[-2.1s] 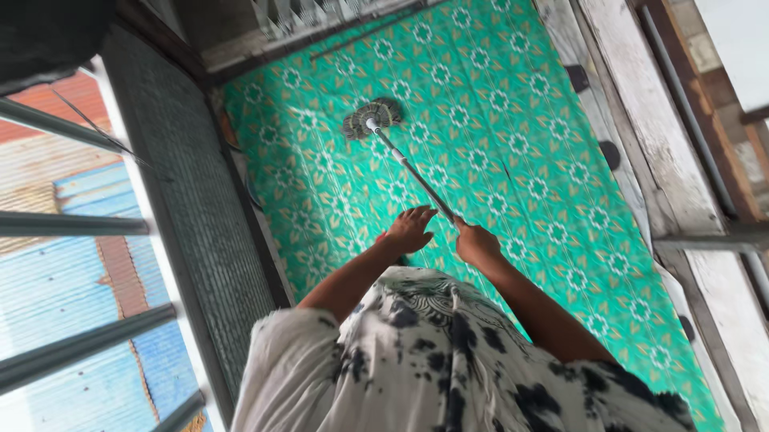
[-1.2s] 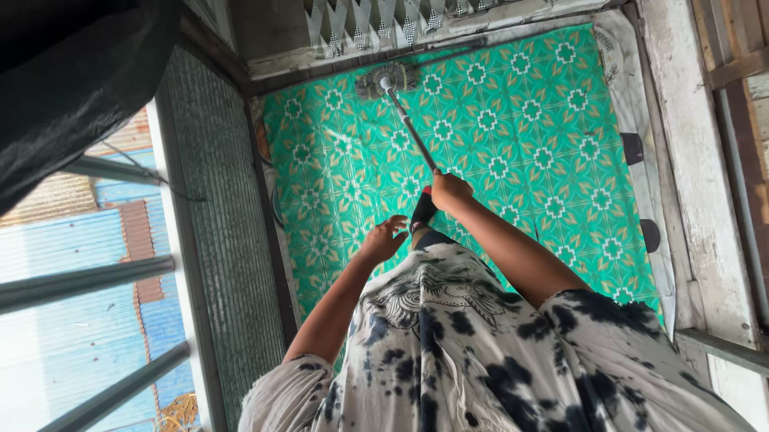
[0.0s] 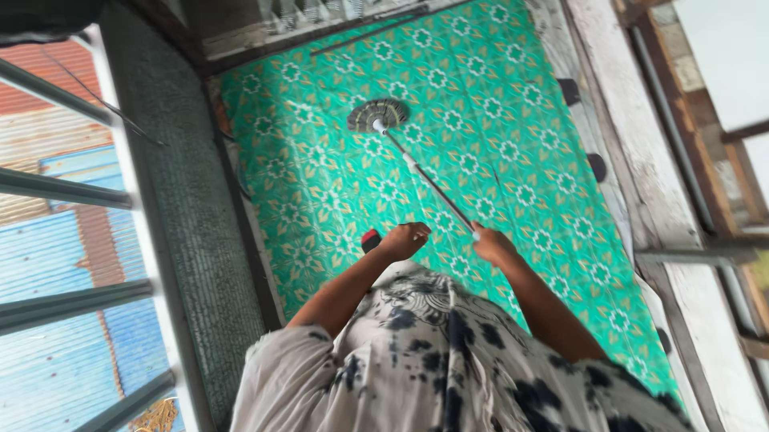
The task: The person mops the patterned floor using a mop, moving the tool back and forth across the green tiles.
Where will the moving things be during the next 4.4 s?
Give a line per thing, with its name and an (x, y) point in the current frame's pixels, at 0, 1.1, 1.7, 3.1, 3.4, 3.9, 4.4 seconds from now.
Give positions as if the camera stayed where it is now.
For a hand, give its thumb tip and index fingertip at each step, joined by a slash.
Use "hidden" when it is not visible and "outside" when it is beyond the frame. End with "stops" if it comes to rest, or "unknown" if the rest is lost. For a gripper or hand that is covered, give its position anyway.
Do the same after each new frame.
mop with grey string head and metal handle: (410, 162) (431, 175) (406, 89) (405, 54) (416, 86) (466, 166) (480, 186)
left hand: (425, 239)/(429, 232) (474, 264)/(482, 243) (409, 166)/(409, 158) (383, 128)/(384, 123) (408, 173)/(408, 169) (499, 245)/(504, 238) (512, 277)/(530, 262)
right hand: (477, 246)/(473, 220) (481, 272)/(481, 252) (456, 156)/(457, 142) (461, 121)/(463, 107) (478, 155)/(478, 142) (523, 259)/(528, 248) (533, 285)/(532, 274)

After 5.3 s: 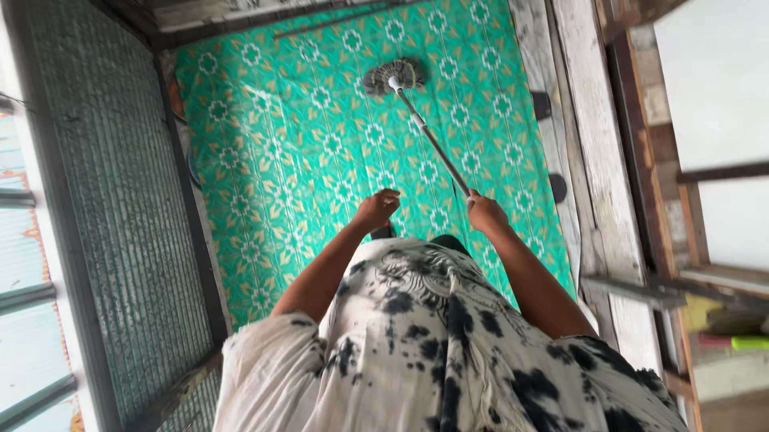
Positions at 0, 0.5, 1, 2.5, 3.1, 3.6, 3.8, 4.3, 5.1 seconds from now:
mop with grey string head and metal handle: (419, 121) (405, 68) (405, 57) (492, 247) (491, 217) (473, 154) (476, 115) (472, 58) (480, 76)
left hand: (397, 204)/(396, 195) (381, 186)/(380, 180) (385, 151)/(383, 146) (496, 329)/(499, 323) (468, 287)/(471, 281) (451, 237)/(452, 231) (448, 211)/(448, 206) (434, 167)/(434, 161) (441, 173)/(440, 165)
right hand: (470, 201)/(471, 190) (458, 141)/(460, 131) (466, 113)/(465, 104) (531, 372)/(536, 358) (531, 320)/(534, 309) (511, 233)/(511, 228) (513, 193)/(516, 185) (508, 136)/(513, 127) (521, 144)/(522, 132)

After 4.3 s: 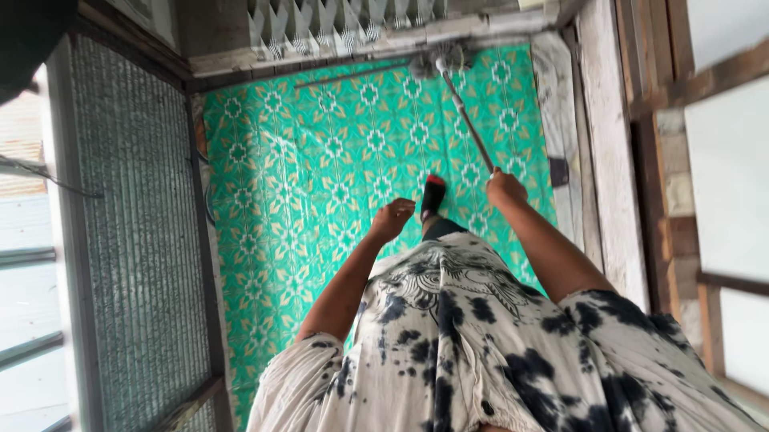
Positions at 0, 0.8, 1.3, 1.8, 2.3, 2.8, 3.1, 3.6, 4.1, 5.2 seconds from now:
mop with grey string head and metal handle: (458, 102) (464, 121) (476, 186) (499, 267) (503, 265) (514, 189) (515, 158) (501, 127) (502, 133) (450, 244)
left hand: (410, 211)/(412, 204) (417, 217)/(417, 209) (413, 289)/(414, 280) (482, 347)/(483, 338) (487, 354)/(489, 346) (466, 291)/(467, 284) (459, 264)/(460, 258) (461, 233)/(462, 227) (465, 218)/(464, 214) (479, 318)/(488, 306)
right hand: (491, 182)/(497, 173) (503, 193)/(505, 179) (519, 274)/(521, 258) (538, 383)/(543, 361) (535, 385)/(540, 362) (543, 267)/(546, 259) (543, 242)/(546, 224) (535, 210)/(538, 189) (540, 210)/(546, 190) (502, 350)/(504, 322)

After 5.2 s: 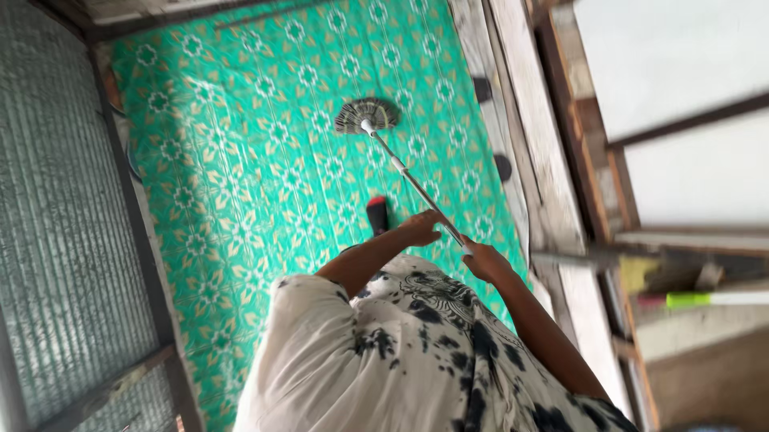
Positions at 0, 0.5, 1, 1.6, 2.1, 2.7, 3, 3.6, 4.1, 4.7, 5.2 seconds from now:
mop with grey string head and metal handle: (399, 166) (399, 205) (375, 150) (355, 80) (329, 28) outside outside (325, 26) (352, 113) (442, 204) (427, 162)
left hand: (439, 236)/(445, 224) (451, 298)/(462, 283) (421, 222)/(421, 210) (402, 146)/(400, 131) (380, 105)/(379, 92) (358, 35)/(358, 23) (362, 14)/(362, 4) (381, 101)/(378, 82) (398, 182)/(400, 177) (471, 302)/(474, 295) (453, 247)/(456, 242)
right hand: (464, 261)/(463, 234) (473, 320)/(478, 295) (426, 245)/(428, 215) (411, 158)/(404, 133) (389, 115)/(381, 89) (364, 37)/(359, 14) (367, 9)/outside (386, 101)/(378, 80) (410, 195)/(417, 182) (504, 342)/(509, 339) (475, 274)/(480, 266)

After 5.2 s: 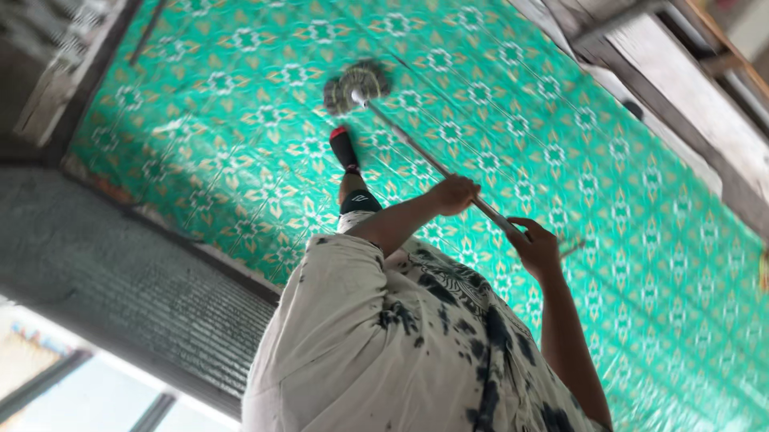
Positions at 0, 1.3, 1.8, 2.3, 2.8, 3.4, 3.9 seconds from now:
mop with grey string head and metal handle: (402, 136) outside outside (286, 17) (341, 93) (392, 145) (325, 60)
left hand: (472, 203)/(473, 196) (298, 64)/(296, 58) (300, 50)/(298, 45) (336, 115)/(335, 109) (408, 145)/(408, 130) (476, 206)/(476, 198) (401, 111)/(398, 103)
right hand: (508, 233)/(509, 220) (311, 7)/outside outside (391, 78)/(381, 55) (442, 164)/(438, 138) (503, 215)/(506, 205) (418, 123)/(414, 97)

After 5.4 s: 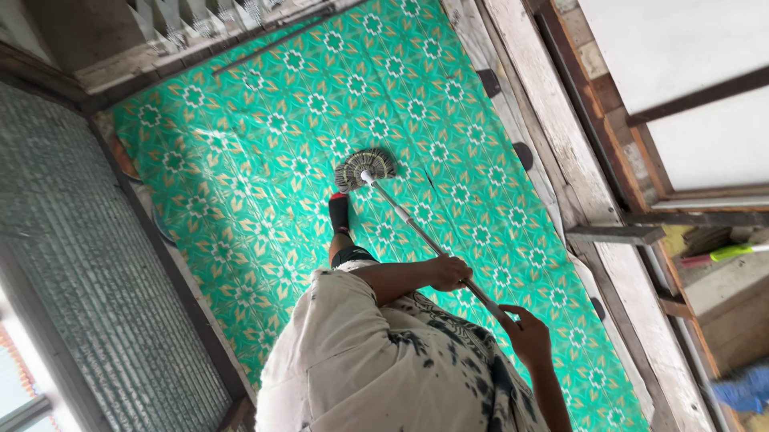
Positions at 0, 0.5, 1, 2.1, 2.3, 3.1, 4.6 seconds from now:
mop with grey string head and metal handle: (404, 215) (344, 134) (348, 141) (355, 164) (329, 130) (382, 208) (321, 122)
left hand: (465, 288)/(466, 280) (397, 188)/(399, 171) (413, 207)/(405, 182) (418, 229)/(417, 209) (394, 192)/(388, 167) (453, 268)/(456, 256) (363, 211)/(356, 183)
right hand: (499, 313)/(502, 310) (415, 222)/(421, 199) (431, 235)/(434, 215) (432, 248)/(438, 237) (399, 204)/(406, 190) (495, 293)/(493, 278) (395, 191)/(399, 179)

